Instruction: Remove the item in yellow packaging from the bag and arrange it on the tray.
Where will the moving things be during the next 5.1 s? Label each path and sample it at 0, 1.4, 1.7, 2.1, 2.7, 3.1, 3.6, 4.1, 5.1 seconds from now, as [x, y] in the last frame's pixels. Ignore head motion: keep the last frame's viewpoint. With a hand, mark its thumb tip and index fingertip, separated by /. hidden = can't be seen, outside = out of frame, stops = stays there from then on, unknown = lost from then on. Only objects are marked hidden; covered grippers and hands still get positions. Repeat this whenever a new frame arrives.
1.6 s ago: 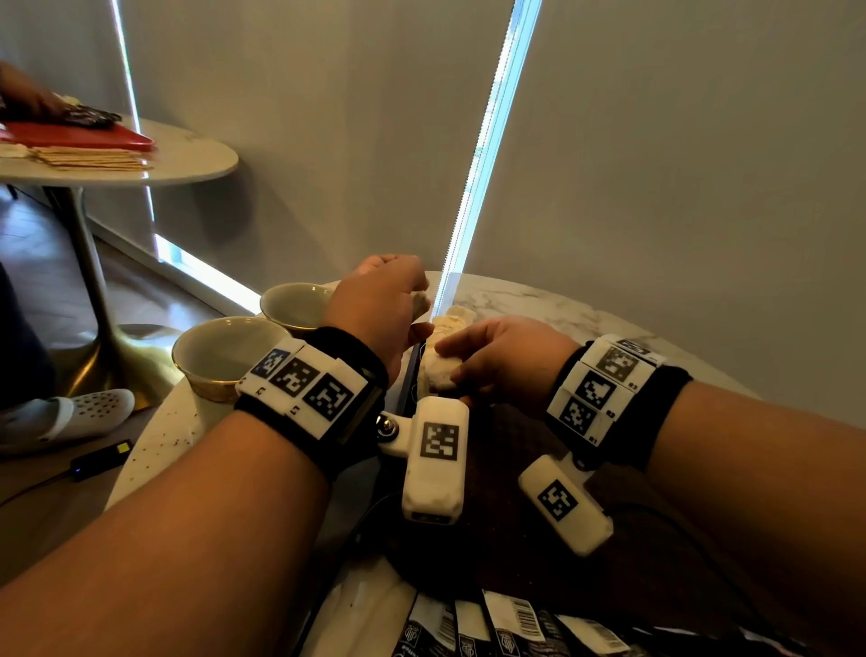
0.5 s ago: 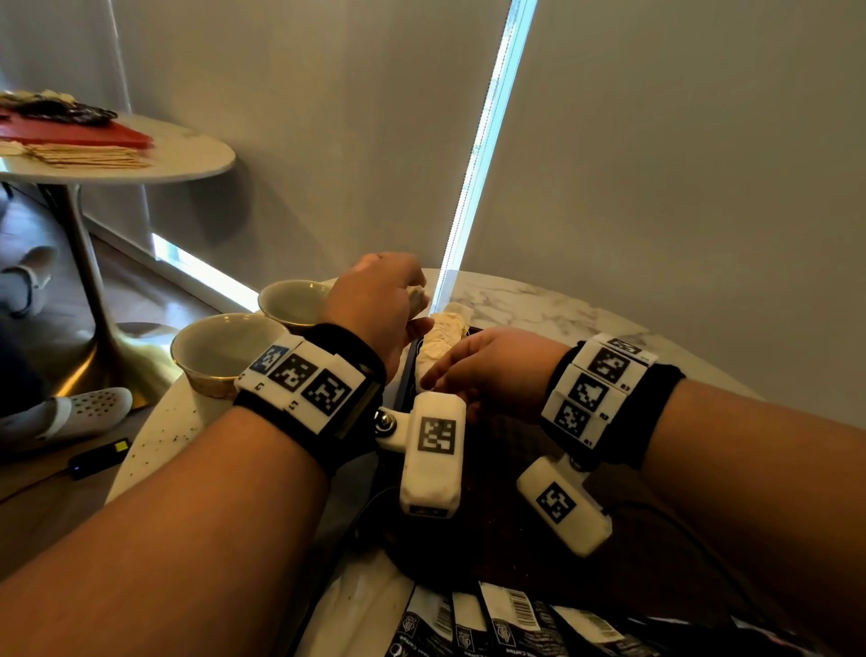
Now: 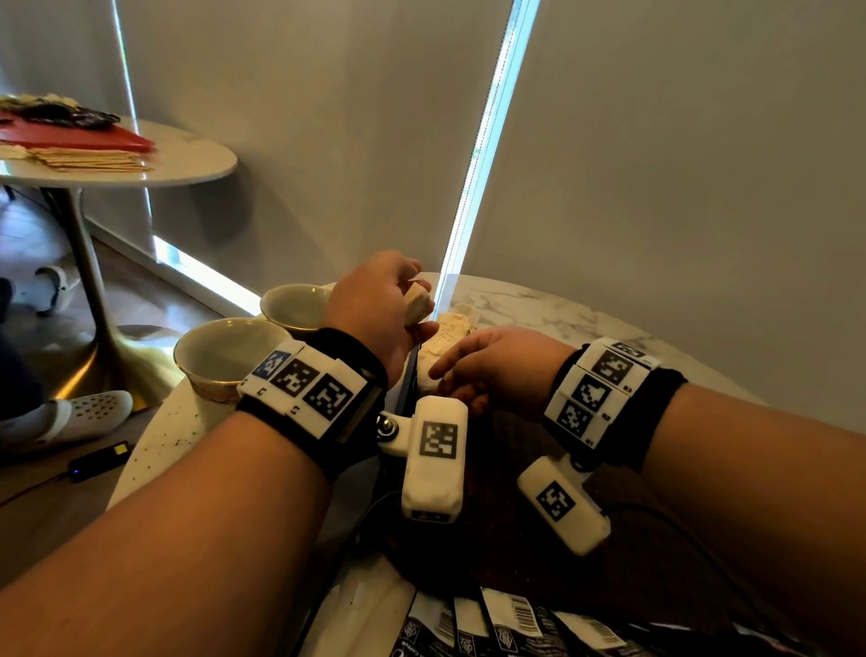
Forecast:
pale yellow sachet: [418, 303] [457, 305] [457, 310] [465, 325] [437, 376] [440, 384] [427, 387] [436, 394] [436, 394]
left hand: [410, 273]/[426, 271] [445, 296]/[439, 270] [448, 295]/[441, 268] [433, 279]/[432, 260] [413, 270]/[440, 285] [427, 283]/[445, 301] [428, 288]/[445, 306] [431, 290]/[446, 307] [438, 300]/[451, 319]
right hand: [449, 381]/[437, 378] [458, 324]/[463, 306] [457, 327]/[459, 328] [476, 340]/[483, 305] [441, 384]/[441, 377] [456, 367]/[454, 370] [441, 389]/[434, 391] [484, 299]/[476, 311] [482, 296]/[476, 333]

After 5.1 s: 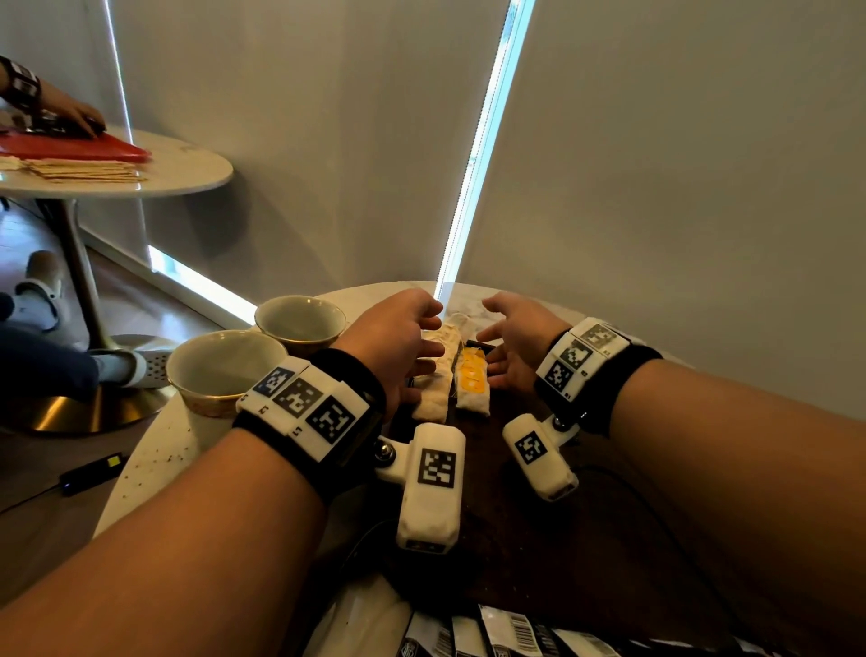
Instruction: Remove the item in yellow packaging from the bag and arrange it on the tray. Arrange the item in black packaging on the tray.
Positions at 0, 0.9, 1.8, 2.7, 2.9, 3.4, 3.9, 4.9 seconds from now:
stack of black Kopiko sachets: hidden hidden hidden outside outside outside outside [758, 474]
left hand: [434, 311]/[447, 330] [435, 309]/[449, 331] [433, 273]/[445, 290] [779, 314]/[798, 348] [698, 334]/[723, 367] [674, 324]/[716, 369] [800, 381]/[805, 416] [807, 360]/[849, 435]
right hand: [479, 306]/[473, 342] [488, 300]/[489, 338] [680, 368]/[674, 365] outside outside outside outside outside

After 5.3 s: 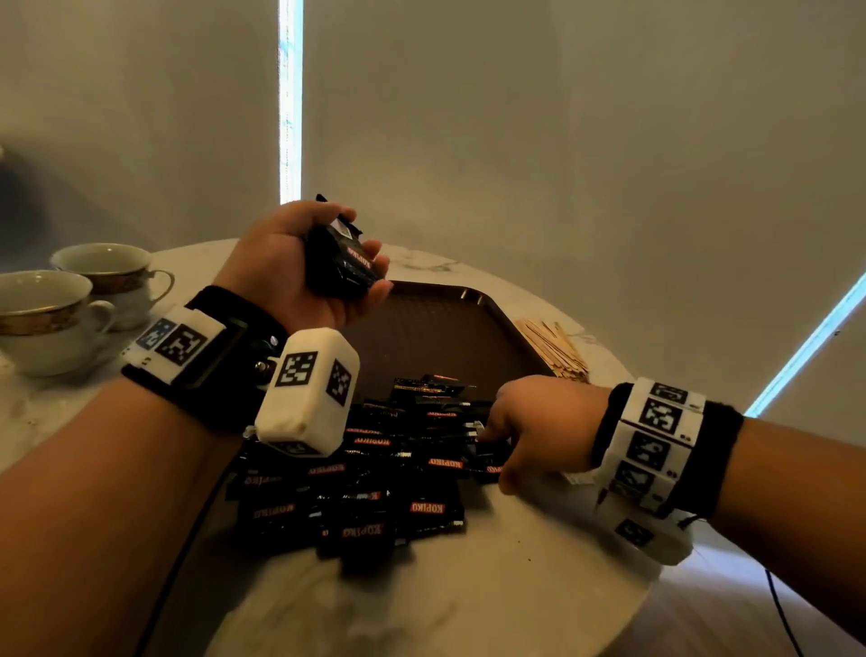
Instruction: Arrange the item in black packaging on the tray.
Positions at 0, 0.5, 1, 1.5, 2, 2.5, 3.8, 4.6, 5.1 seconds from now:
stack of black Kopiko sachets: [341, 260] [350, 272] [380, 290] [334, 269] [333, 270] [336, 272] [342, 280] [347, 287] [370, 305]
black Kopiko sachet: [492, 452] [495, 406] [407, 287] hidden hidden hidden hidden hidden hidden
small bunch of black Kopiko sachets: hidden hidden hidden [433, 411] [438, 417] [437, 417] [458, 436] [458, 323] [409, 230]
left hand: [342, 211]/[361, 216] [367, 230]/[379, 234] [404, 234]/[425, 246] [345, 217]/[356, 230] [343, 218]/[354, 231] [345, 221]/[357, 234] [351, 227]/[362, 242] [358, 227]/[369, 249] [375, 229]/[412, 266]
right hand: [491, 491]/[486, 459] [516, 408]/[530, 417] [406, 298]/[392, 298] [442, 461]/[396, 398] [439, 439]/[406, 404] [440, 428]/[406, 403] [465, 470]/[419, 422] [481, 322]/[455, 301] [437, 228]/[419, 194]

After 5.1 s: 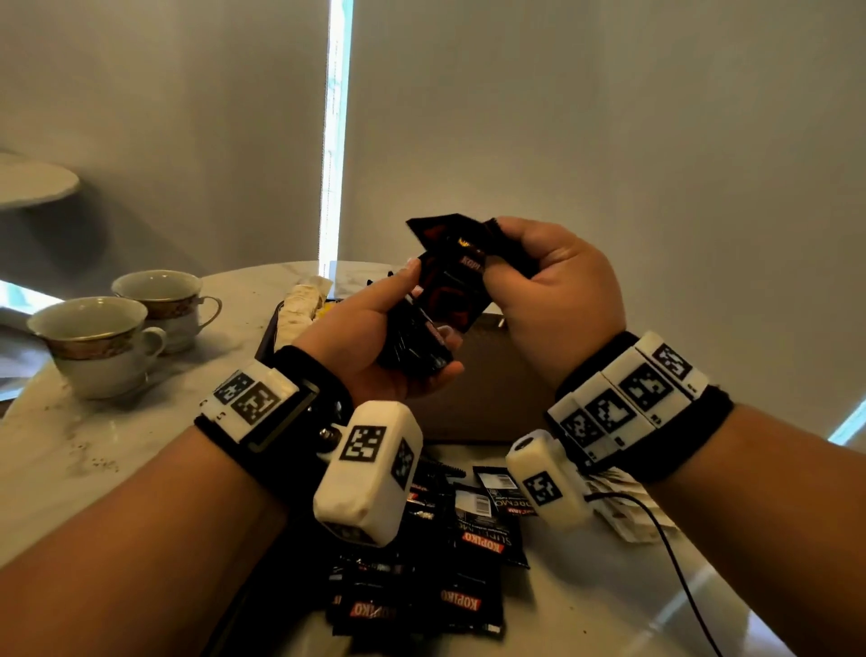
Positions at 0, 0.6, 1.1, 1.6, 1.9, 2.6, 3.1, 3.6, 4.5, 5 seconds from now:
stack of black Kopiko sachets: [413, 339] [427, 329] [440, 335] [391, 306] [396, 321] [395, 319] [395, 319] [406, 317] [434, 321] [427, 327]
few black Kopiko sachets: [502, 489] [502, 489] [502, 489] [518, 492] [537, 421] [503, 480] [531, 428] [448, 309] hidden hidden
left hand: [421, 262]/[457, 298] [440, 282]/[468, 300] [464, 299]/[494, 309] [403, 254]/[428, 290] [414, 282]/[429, 304] [410, 280]/[425, 300] [414, 278]/[426, 300] [412, 265]/[449, 294] [424, 293]/[467, 301] [446, 288]/[464, 294]
right hand: [486, 263]/[469, 228] [440, 365]/[460, 299] [425, 397]/[450, 305] [524, 539]/[482, 470] [516, 432]/[519, 443] [504, 497]/[480, 485] [537, 425]/[533, 444] [433, 333]/[417, 279] [446, 382]/[480, 315] [461, 356]/[446, 308]

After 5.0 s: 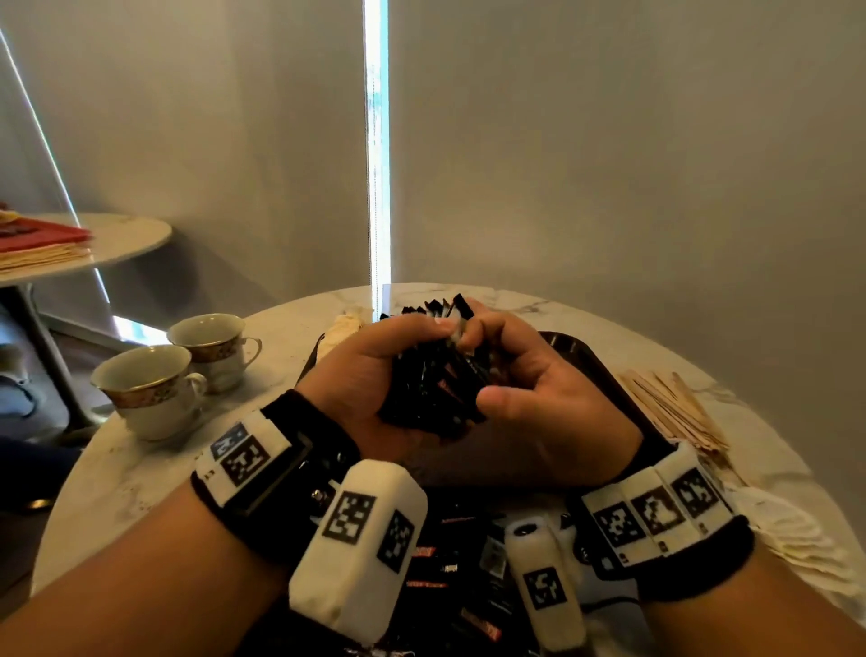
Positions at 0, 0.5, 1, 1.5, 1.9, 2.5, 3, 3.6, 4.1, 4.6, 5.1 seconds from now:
stack of black Kopiko sachets: [436, 373] [376, 323] [305, 323] [315, 332] [310, 335] [308, 327] [312, 332] [337, 341] [326, 341] [315, 338] [318, 342]
black Kopiko sachet with red cup: hidden [503, 296] [462, 257] [398, 349] [387, 345] stops
black Kopiko sachet with red cup: hidden hidden hidden hidden hidden hidden hidden [339, 308] [422, 282] [433, 344] [425, 348]
left hand: [455, 327]/[481, 330] [388, 294]/[426, 308] [298, 285]/[341, 300] [309, 298]/[347, 305] [303, 300]/[343, 311] [299, 293]/[340, 309] [307, 297]/[345, 310] [338, 307]/[368, 317] [323, 295]/[359, 319] [313, 293]/[352, 314] [314, 297]/[353, 319]
right hand: [467, 410]/[457, 349] [520, 319]/[507, 310] [489, 274]/[490, 256] [421, 353]/[410, 350] [418, 340]/[411, 345] [430, 338]/[408, 345] [432, 340]/[412, 347] [397, 338]/[381, 295] [440, 292]/[434, 291] [458, 357]/[449, 355] [457, 355]/[450, 346]

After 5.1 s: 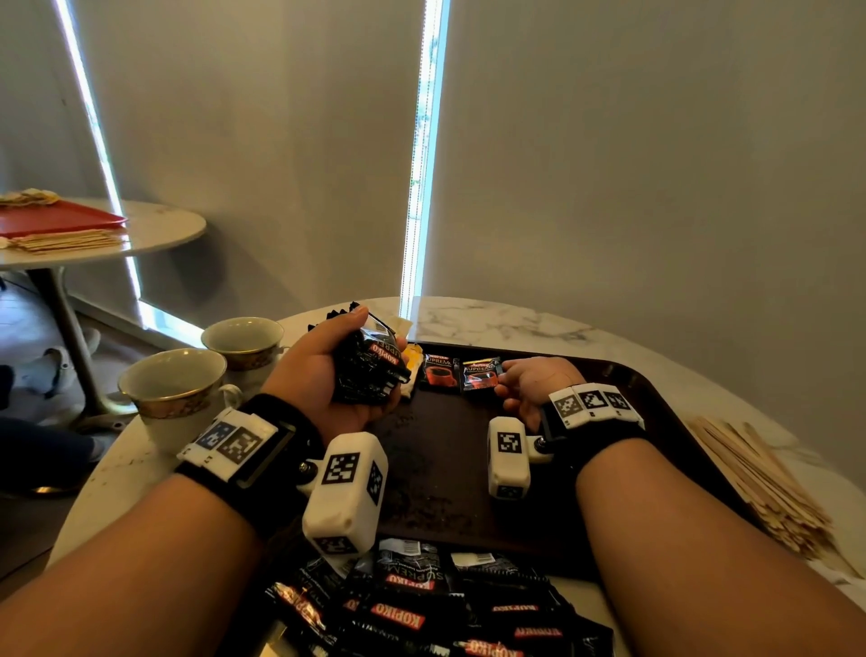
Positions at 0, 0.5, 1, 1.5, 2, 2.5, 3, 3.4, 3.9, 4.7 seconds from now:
black Kopiko sachet with red cup: hidden hidden hidden [394, 329] [439, 290] [447, 361] [430, 374] [431, 376] [432, 383] [432, 383]
left hand: [371, 310]/[407, 337] [370, 312]/[405, 338] [377, 329]/[397, 335] [376, 309]/[414, 333] [372, 306]/[405, 336] [362, 310]/[361, 310] [362, 310]/[361, 313] [361, 308]/[362, 320] [361, 307]/[364, 322] [367, 305]/[389, 308]
right hand: [505, 382]/[497, 371] [504, 361]/[499, 368] [491, 335]/[483, 320] [425, 359]/[399, 323] [456, 301]/[452, 296] [470, 377]/[468, 366] [458, 390]/[449, 379] [449, 372]/[450, 375] [453, 364]/[455, 372] [423, 369]/[393, 319]

